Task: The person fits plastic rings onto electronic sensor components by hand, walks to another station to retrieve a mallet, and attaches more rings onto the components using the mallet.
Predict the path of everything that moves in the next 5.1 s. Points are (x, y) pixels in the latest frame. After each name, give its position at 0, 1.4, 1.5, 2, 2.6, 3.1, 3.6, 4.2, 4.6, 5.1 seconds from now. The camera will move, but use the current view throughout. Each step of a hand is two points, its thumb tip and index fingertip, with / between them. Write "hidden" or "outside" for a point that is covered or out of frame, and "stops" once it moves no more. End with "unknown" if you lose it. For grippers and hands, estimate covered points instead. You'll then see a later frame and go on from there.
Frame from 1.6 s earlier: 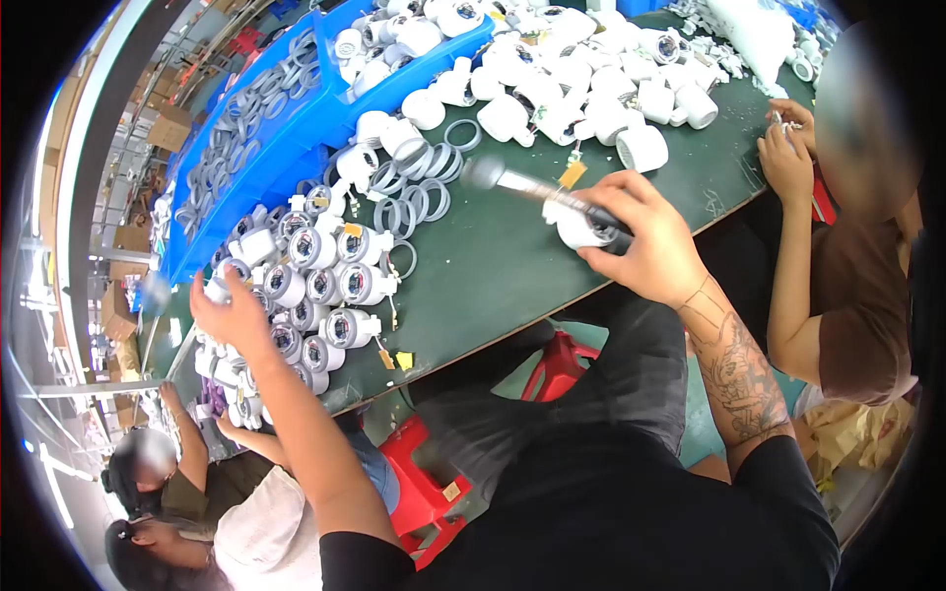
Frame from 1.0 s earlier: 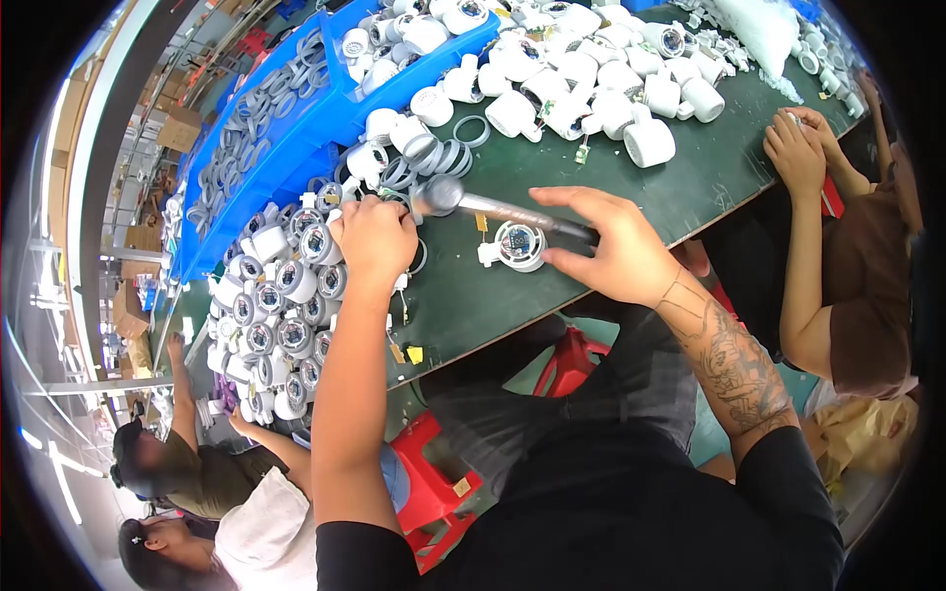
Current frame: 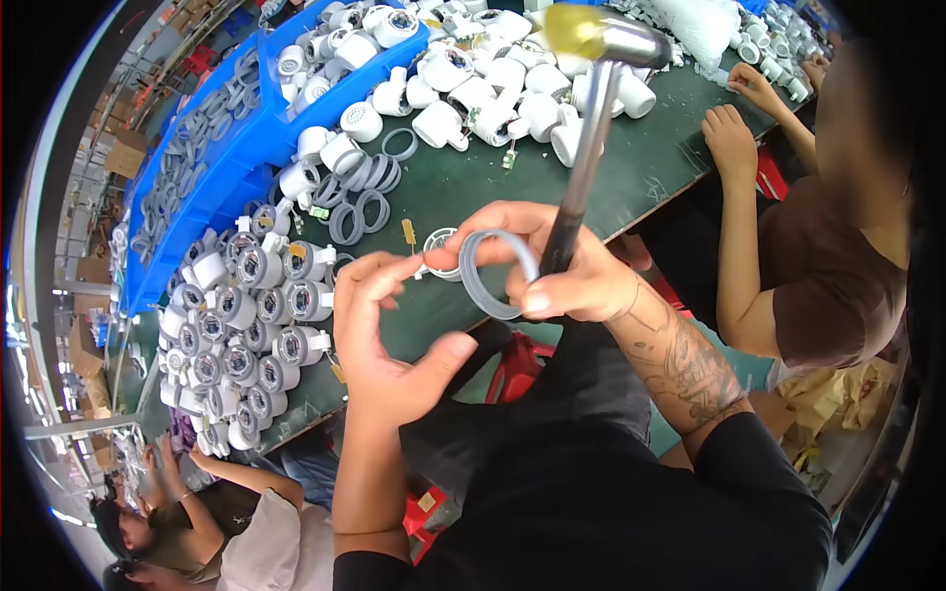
mallet with yellow and black head: (588, 148) (480, 202) (474, 188) (501, 129) (407, 221) (393, 244) (387, 264) (437, 253) (467, 262) (553, 206)
white sensor component: (442, 251) (442, 251) (442, 251) (447, 256) (436, 286) (442, 283) (441, 286) (439, 285) (439, 284) (322, 307)
gray plastic ring: (498, 273) (448, 245) (451, 245) (501, 210) (448, 261) (438, 275) (440, 285) (438, 285) (439, 284) (320, 312)
left hand: (476, 341)/(413, 263) (472, 265)/(451, 238) (478, 265)/(457, 241) (475, 275)/(437, 218) (433, 279)/(426, 252) (420, 280)/(426, 259) (421, 284)/(431, 268) (443, 295)/(424, 252) (442, 292)/(419, 247) (351, 318)/(309, 292)
right hand: (514, 306)/(451, 236) (460, 300)/(447, 215) (455, 288)/(446, 204) (493, 258)/(501, 186) (465, 297)/(446, 232) (463, 302)/(439, 250) (460, 303)/(434, 257) (492, 292)/(482, 246) (523, 297)/(530, 284) (575, 258)/(568, 255)

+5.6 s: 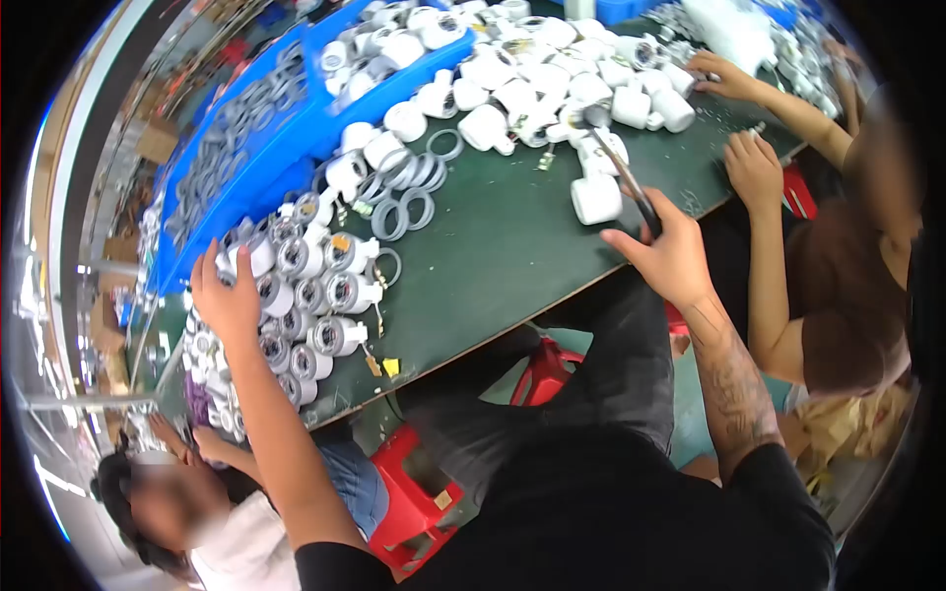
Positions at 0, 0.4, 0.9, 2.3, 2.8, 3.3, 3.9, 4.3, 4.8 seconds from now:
mallet with yellow and black head: (621, 170) (519, 175) (489, 283) (551, 166) (601, 138) (491, 210) (470, 227) (473, 230) (452, 254)
white sensor component: (596, 198) (547, 206) (521, 227) (516, 229) (516, 229) (507, 267) stops
gray plastic ring: hidden hidden (456, 181) (498, 291) (580, 217) (520, 258) (509, 264) (510, 262) (505, 271)
gray plastic ring: hidden hidden (568, 189) (504, 192) stops
left hand: (241, 249)/(214, 242) (410, 171)/(385, 149) (456, 201)/(440, 178) (485, 272)/(503, 294) (492, 249)/(512, 191) (514, 292)/(496, 245) (503, 294)/(494, 247) (502, 294)/(495, 246) (506, 293)/(502, 252)
right hand: (611, 238)/(630, 197) (560, 235)/(560, 187) (572, 260)/(521, 234) (523, 306)/(509, 240) (575, 259)/(581, 193) (529, 288)/(523, 224) (527, 293)/(511, 234) (532, 284)/(506, 231) (527, 289)/(494, 256)

